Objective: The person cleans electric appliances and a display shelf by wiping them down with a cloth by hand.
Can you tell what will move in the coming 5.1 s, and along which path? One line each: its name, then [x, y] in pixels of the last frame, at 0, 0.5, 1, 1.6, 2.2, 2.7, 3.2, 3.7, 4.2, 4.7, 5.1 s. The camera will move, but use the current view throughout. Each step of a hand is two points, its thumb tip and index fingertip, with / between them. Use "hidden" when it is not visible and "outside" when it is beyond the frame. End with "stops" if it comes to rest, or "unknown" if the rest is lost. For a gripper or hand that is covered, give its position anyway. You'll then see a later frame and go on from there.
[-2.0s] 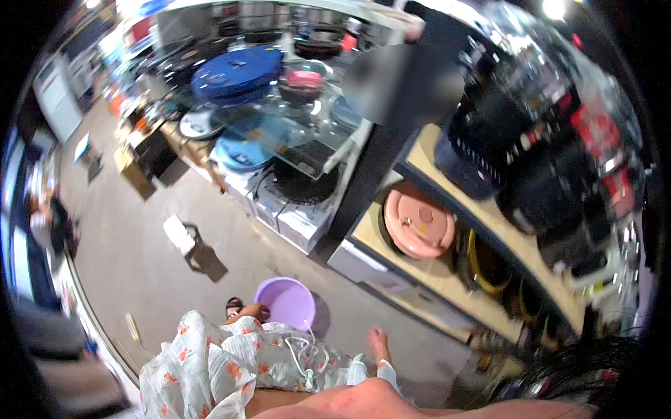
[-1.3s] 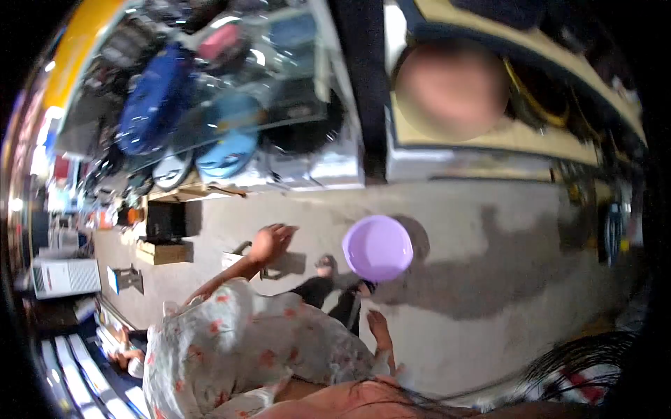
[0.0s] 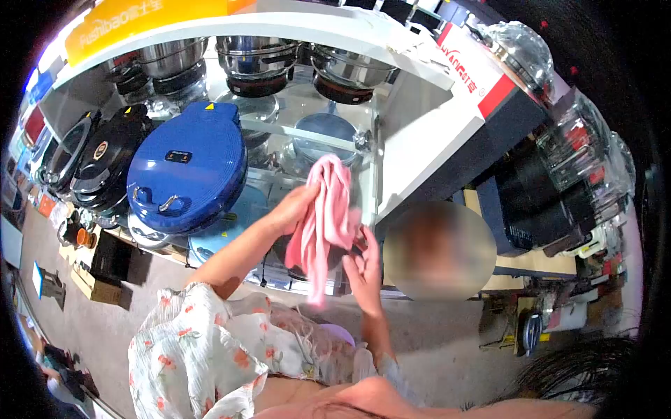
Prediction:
pink cloth: [325, 215] [309, 213] [314, 228] [310, 216] [318, 191] [314, 219] [295, 145] [349, 158] [345, 160] [337, 186] [291, 203]
small black lid knob in plastic wrap: [362, 139] [362, 139] [362, 139] [362, 139] [362, 139] [362, 139] [356, 177] [383, 196] [384, 211] [370, 166] [354, 119]
left hand: [316, 180]/[332, 187] [291, 182]/[306, 192] [297, 199]/[303, 206] [283, 150]/[282, 160] [340, 191]/[335, 168] [346, 235]/[345, 208] [318, 134]/[300, 121] [376, 166]/[379, 153] [368, 158]/[367, 143] [372, 200]/[375, 184] [318, 202]/[309, 181]
right hand: [345, 255]/[363, 228] [357, 211]/[374, 202] [324, 229]/[325, 222] [385, 212]/[391, 206] [359, 250]/[368, 238] [351, 152]/[362, 133] [345, 193]/[355, 181] [400, 201]/[388, 197] [398, 223]/[384, 210] [374, 167]/[371, 162] [356, 119]/[364, 120]

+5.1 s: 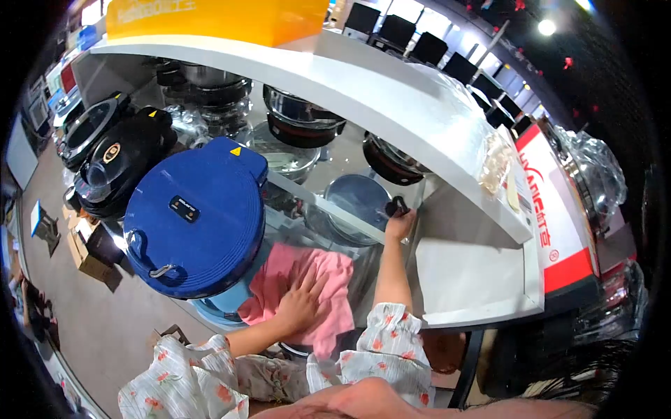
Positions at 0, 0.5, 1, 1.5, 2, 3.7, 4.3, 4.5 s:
pink cloth: [301, 293] [311, 213] [368, 278] [344, 338] [359, 295] [301, 188] [312, 203] [312, 281]
left hand: [329, 305]/[326, 277] [341, 208]/[326, 188] [397, 281]/[401, 261] [362, 357]/[373, 337] [265, 351]/[278, 345] [174, 329]/[179, 322] [161, 303]/[161, 297] [141, 274]/[143, 268]
right hand: [398, 207]/[407, 209] [373, 292]/[395, 274] [381, 365]/[394, 353] [367, 363]/[381, 348] [349, 287]/[372, 275] [314, 189]/[315, 179] [312, 209]/[315, 196] [313, 276]/[316, 253]

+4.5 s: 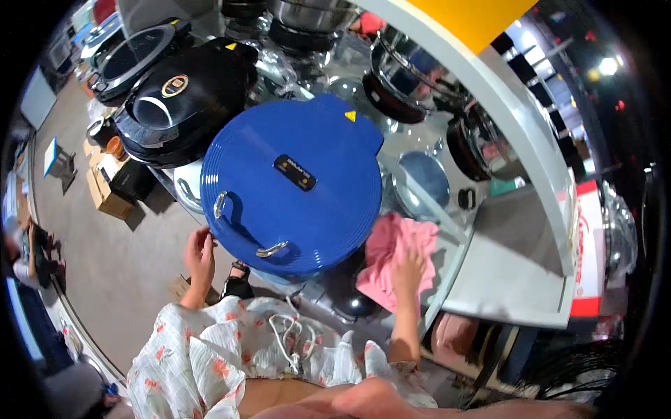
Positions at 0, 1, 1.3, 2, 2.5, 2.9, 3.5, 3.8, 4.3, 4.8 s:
pink cloth: [396, 259] [369, 354] [351, 363] [402, 335] [369, 307] [382, 293] [394, 297] [282, 220] [337, 145] [365, 135]
left hand: [209, 236]/[211, 228] [287, 349]/[306, 338] [325, 382]/[345, 354] [374, 332]/[385, 319] [332, 300]/[338, 279] [373, 298]/[375, 283] [247, 298]/[253, 296] [230, 235]/[230, 223] [231, 236]/[230, 223] [236, 240]/[232, 224]
right hand: [398, 254]/[405, 234] [387, 381]/[398, 360] [361, 383]/[367, 352] [411, 376]/[425, 365] [377, 351]/[389, 342] [387, 305]/[395, 307] [396, 280]/[405, 278] [299, 241]/[301, 217] [316, 161]/[320, 149] [352, 127]/[363, 124]

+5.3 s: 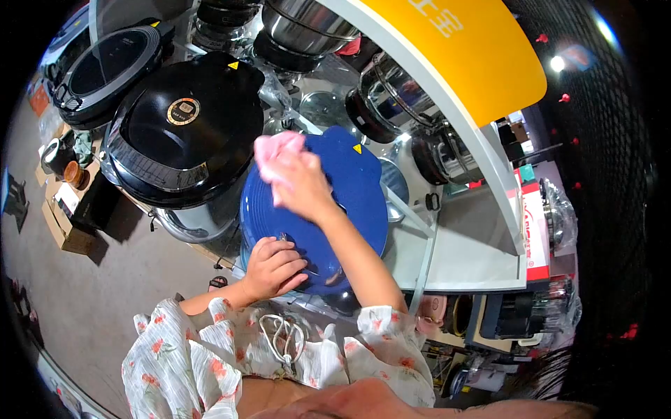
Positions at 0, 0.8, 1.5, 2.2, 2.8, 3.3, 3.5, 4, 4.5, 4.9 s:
pink cloth: [278, 157] [290, 193] [310, 188] [310, 210] [339, 240] [391, 239] [382, 228] [372, 223] [374, 253] [377, 262]
left hand: [303, 277]/[303, 263] [293, 219]/[303, 188] [307, 203]/[331, 191] [285, 229]/[317, 230] [312, 259]/[339, 257] [382, 243]/[401, 221] [324, 204]/[336, 174] [274, 208]/[251, 175] stops
right hand: [284, 181]/[278, 167] [320, 268]/[318, 255] [306, 284]/[313, 268] [311, 284]/[316, 271] [327, 289]/[332, 285] [384, 260]/[401, 247] [359, 250]/[375, 234] [365, 245]/[368, 235] [360, 270]/[369, 259] [388, 252]/[379, 244]

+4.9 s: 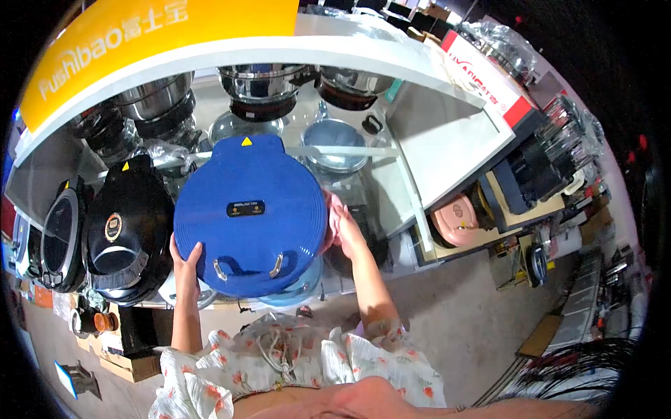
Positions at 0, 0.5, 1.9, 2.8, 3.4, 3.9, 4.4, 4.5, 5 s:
pink cloth: [333, 220] [377, 221] [333, 255] [426, 246] [438, 248] [294, 247] [251, 180] [254, 165] [288, 168]
dark blue electric griddle: [251, 217] [251, 218] [248, 218] [362, 203] [374, 194] stops
power cord in clear plastic bag: [168, 155] [168, 155] [168, 155] [168, 155] [168, 155] [269, 142] stops
left hand: [198, 244]/[177, 231] [184, 242]/[190, 238] [183, 240]/[193, 238] [315, 215]/[294, 207] [282, 184]/[275, 188] [256, 149]/[254, 143] [202, 259]/[199, 244] [202, 261]/[201, 246] [194, 271]/[196, 263]
right hand: [334, 204]/[325, 203] [370, 226]/[381, 213] [331, 220]/[312, 229] [425, 217]/[413, 212] [448, 229]/[445, 220] [287, 252]/[298, 218] [233, 193]/[231, 177] [239, 171]/[240, 159] [278, 166]/[287, 150]

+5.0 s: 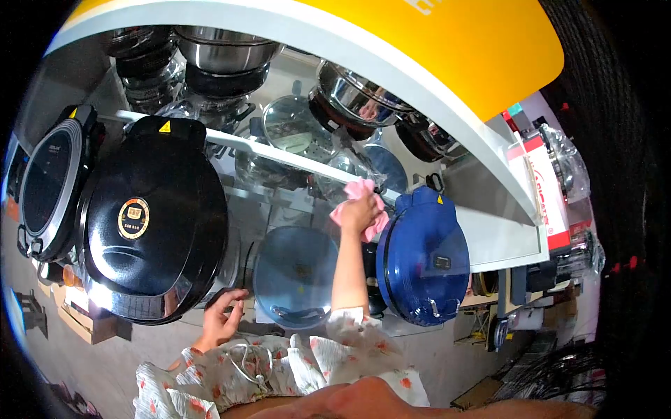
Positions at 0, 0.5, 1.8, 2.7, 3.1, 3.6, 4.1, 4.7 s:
pink cloth: [360, 206] [358, 217] [344, 271] [370, 203] [352, 238] [358, 226] [357, 233] [348, 208]
power cord in clear plastic bag: [353, 162] [353, 162] [359, 173] [342, 170] [350, 181] [349, 181] [358, 185] [351, 176]
left hand: [240, 303]/[243, 293] [256, 302]/[261, 295] [370, 199]/[379, 183] [350, 197]/[361, 188] [349, 189]/[360, 177] [344, 192]/[354, 173] [353, 191]/[364, 184] [354, 187]/[359, 183]
right hand: [350, 200]/[364, 187] [351, 211]/[356, 203] [338, 276]/[345, 259] [354, 191]/[361, 182] [344, 222]/[362, 207] [362, 212]/[371, 203] [357, 231]/[369, 215] [351, 188]/[354, 189]

